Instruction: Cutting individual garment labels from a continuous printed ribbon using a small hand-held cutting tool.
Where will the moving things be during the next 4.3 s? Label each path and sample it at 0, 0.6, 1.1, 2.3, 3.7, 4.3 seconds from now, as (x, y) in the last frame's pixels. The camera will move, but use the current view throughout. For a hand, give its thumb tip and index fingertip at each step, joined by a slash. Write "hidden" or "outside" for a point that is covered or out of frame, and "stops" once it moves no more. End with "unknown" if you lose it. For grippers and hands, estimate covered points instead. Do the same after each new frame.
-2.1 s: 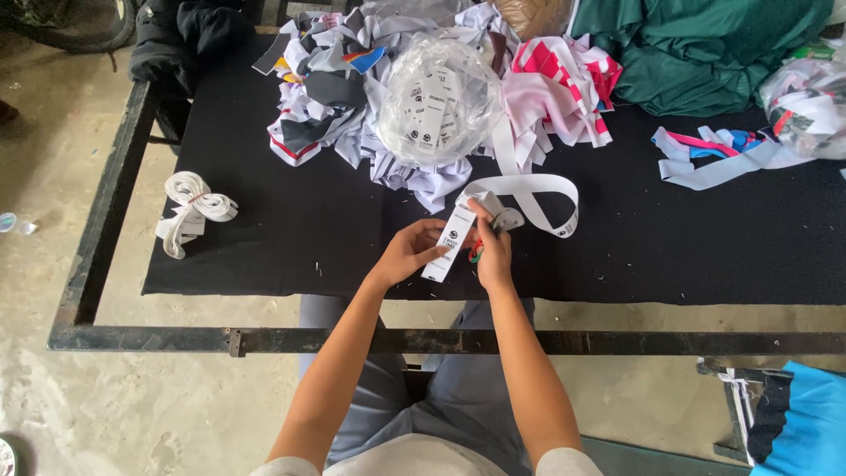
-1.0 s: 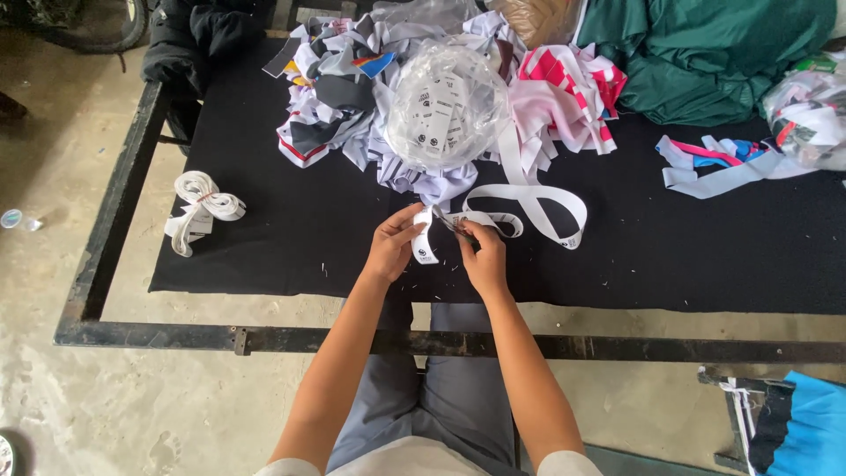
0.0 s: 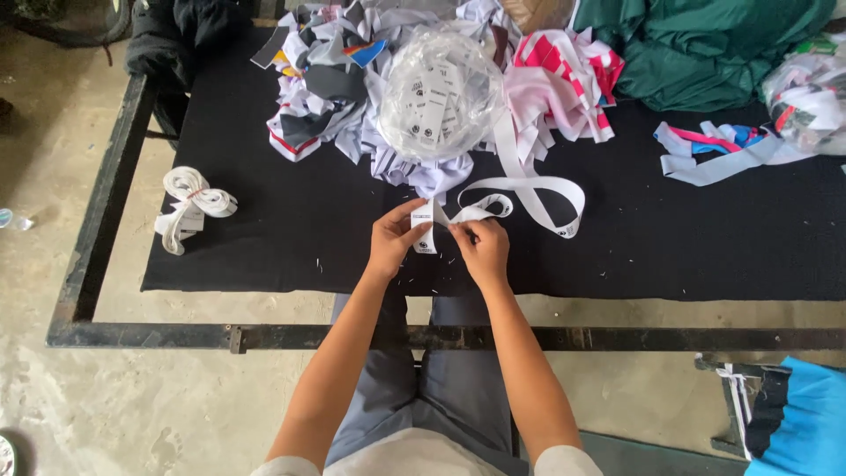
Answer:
short white printed garment label: (423, 227) (423, 225) (431, 243) stops
left hand: (432, 228)/(424, 201) (426, 226)/(422, 207) (437, 240)/(436, 215) stops

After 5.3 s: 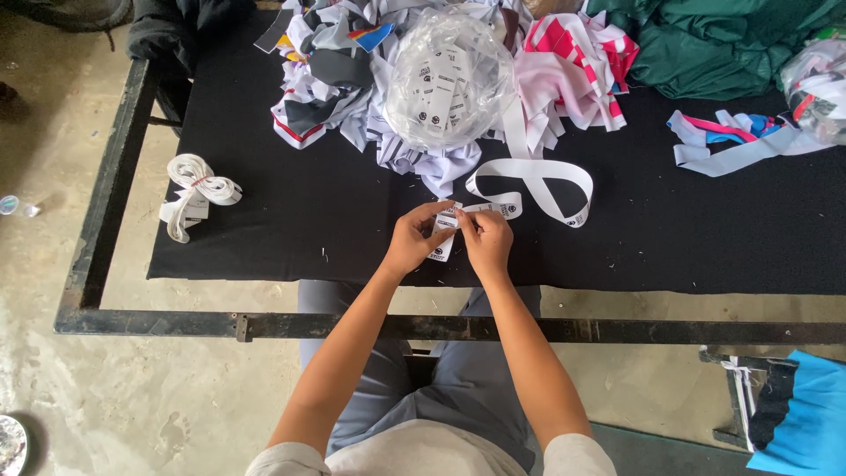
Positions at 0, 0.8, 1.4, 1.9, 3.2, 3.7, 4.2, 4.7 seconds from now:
long white printed label ribbon: (535, 184) (535, 184) (531, 180) (536, 182) (536, 182) (531, 182) (496, 202) (523, 201)
red and green thread snips: (475, 226) (495, 229) (528, 247) stops
short white printed garment label: (444, 231) (439, 224) (436, 218) (463, 118) hidden hidden hidden hidden
left hand: (452, 233)/(452, 204) (446, 227)/(441, 197) (446, 221)/(439, 201) (445, 208)/(448, 206) (436, 210)/(440, 215) (410, 192)/(414, 223) (294, 207)/(321, 209) (465, 225)/(450, 187)
right hand: (456, 212)/(463, 222) (483, 205)/(479, 217) (444, 224)/(443, 222) (468, 122)/(471, 124) (426, 233)/(434, 200) (481, 205)/(474, 197) (552, 186)/(551, 178) (469, 207)/(459, 188)

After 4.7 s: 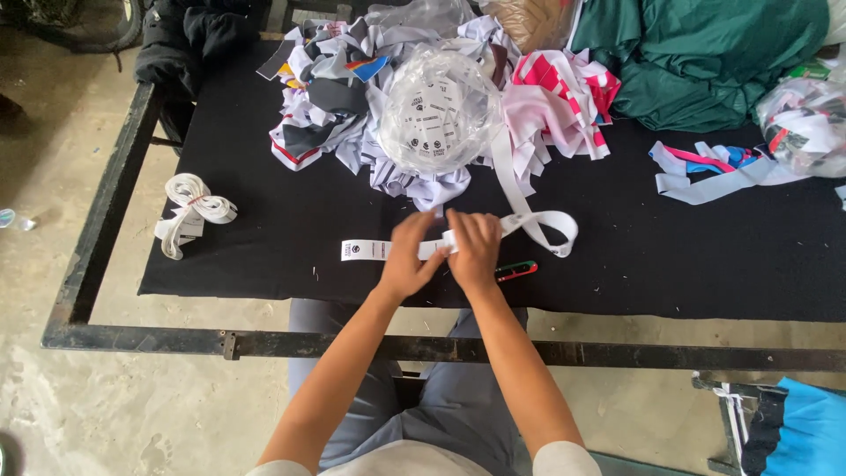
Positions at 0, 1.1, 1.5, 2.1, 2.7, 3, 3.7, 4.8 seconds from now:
long white printed label ribbon: (508, 225) (443, 225) (442, 216) (439, 222) (435, 222) (447, 223) (443, 209) (454, 217)
left hand: (451, 247)/(438, 211) (410, 227)/(409, 212) (456, 256)/(454, 224) (421, 232)/(429, 208) (417, 229)/(433, 210) (445, 251)/(452, 215) (355, 217)/(369, 186) (420, 237)/(407, 190)
right hand: (456, 230)/(447, 212) (456, 232)/(462, 213) (463, 226)/(463, 234) (468, 225)/(461, 240) (464, 221)/(467, 228) (454, 224)/(456, 232) (512, 214)/(506, 222) (496, 221)/(487, 211)

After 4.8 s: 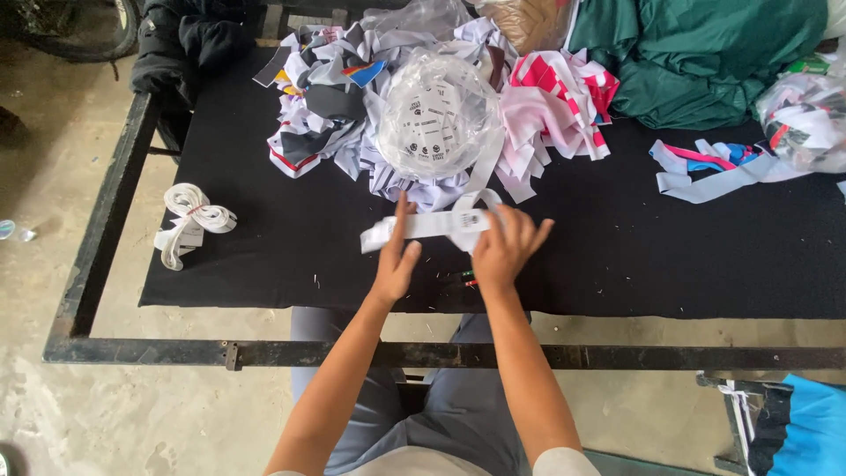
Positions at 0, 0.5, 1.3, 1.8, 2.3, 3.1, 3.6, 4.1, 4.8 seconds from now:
long white printed label ribbon: (452, 222) (492, 211) (462, 217) (455, 210) (455, 225) (435, 249) (430, 247) (435, 241) (423, 229)
left hand: (418, 243)/(404, 196) (407, 230)/(373, 191) (372, 225)/(378, 224) (331, 216)/(343, 200) (380, 219)/(356, 196) (390, 222)/(386, 206) (418, 238)/(417, 214) (439, 253)/(438, 216) (407, 228)/(396, 205)
right hand: (494, 224)/(485, 215) (517, 221)/(515, 214) (538, 219)/(536, 213) (539, 219)/(544, 214) (508, 218)/(524, 209) (450, 234)/(458, 208) (449, 240)/(445, 212) (458, 242)/(449, 217) (434, 250)/(433, 223)

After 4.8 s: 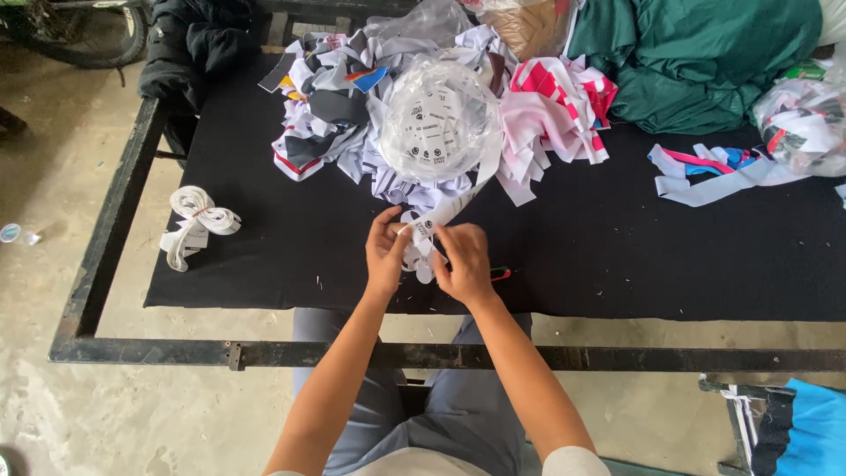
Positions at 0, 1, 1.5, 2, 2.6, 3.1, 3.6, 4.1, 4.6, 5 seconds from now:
long white printed label ribbon: (424, 230) (455, 228) (450, 224) (457, 224) (449, 222) (441, 226) (493, 237) (491, 221) (474, 228) (471, 213)
left hand: (408, 229)/(398, 207) (416, 238)/(412, 218) (408, 235)/(402, 213) (418, 234)/(411, 214) (408, 232)/(402, 208) (428, 248)/(407, 201) (431, 251)/(430, 229) (376, 226)/(369, 203) (418, 238)/(409, 207) (432, 249)/(429, 224)
right hand: (436, 251)/(435, 224) (482, 228)/(504, 201) (426, 256)/(407, 229) (489, 226)/(514, 199) (435, 250)/(418, 228) (455, 242)/(443, 218) (553, 230)/(574, 204) (554, 231)/(605, 221) (426, 259)/(424, 231) (473, 233)/(485, 202)

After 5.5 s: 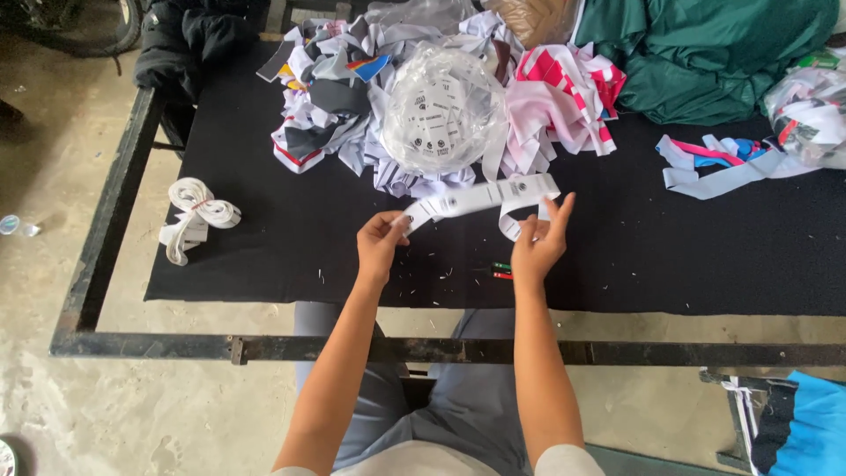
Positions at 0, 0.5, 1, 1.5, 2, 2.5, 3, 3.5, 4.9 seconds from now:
red and green thread snips: (502, 271) (509, 279) (502, 270) (451, 255) (577, 193) (568, 212) (603, 232) (595, 229) (564, 224)
left hand: (408, 220)/(407, 215) (397, 217)/(395, 209) (395, 220)/(391, 214) (426, 234)/(423, 228) (519, 279)/(526, 270) (508, 287)/(501, 247) (541, 308)/(549, 270) (475, 256)/(447, 220) (496, 280)/(482, 234)
right hand: (535, 219)/(573, 196) (515, 272)/(510, 255) (508, 262)/(508, 251) (454, 237)/(452, 236) (579, 189)/(577, 185) (575, 212)/(571, 210) (611, 232)/(605, 228) (583, 220)/(594, 222) (546, 222)/(554, 220)

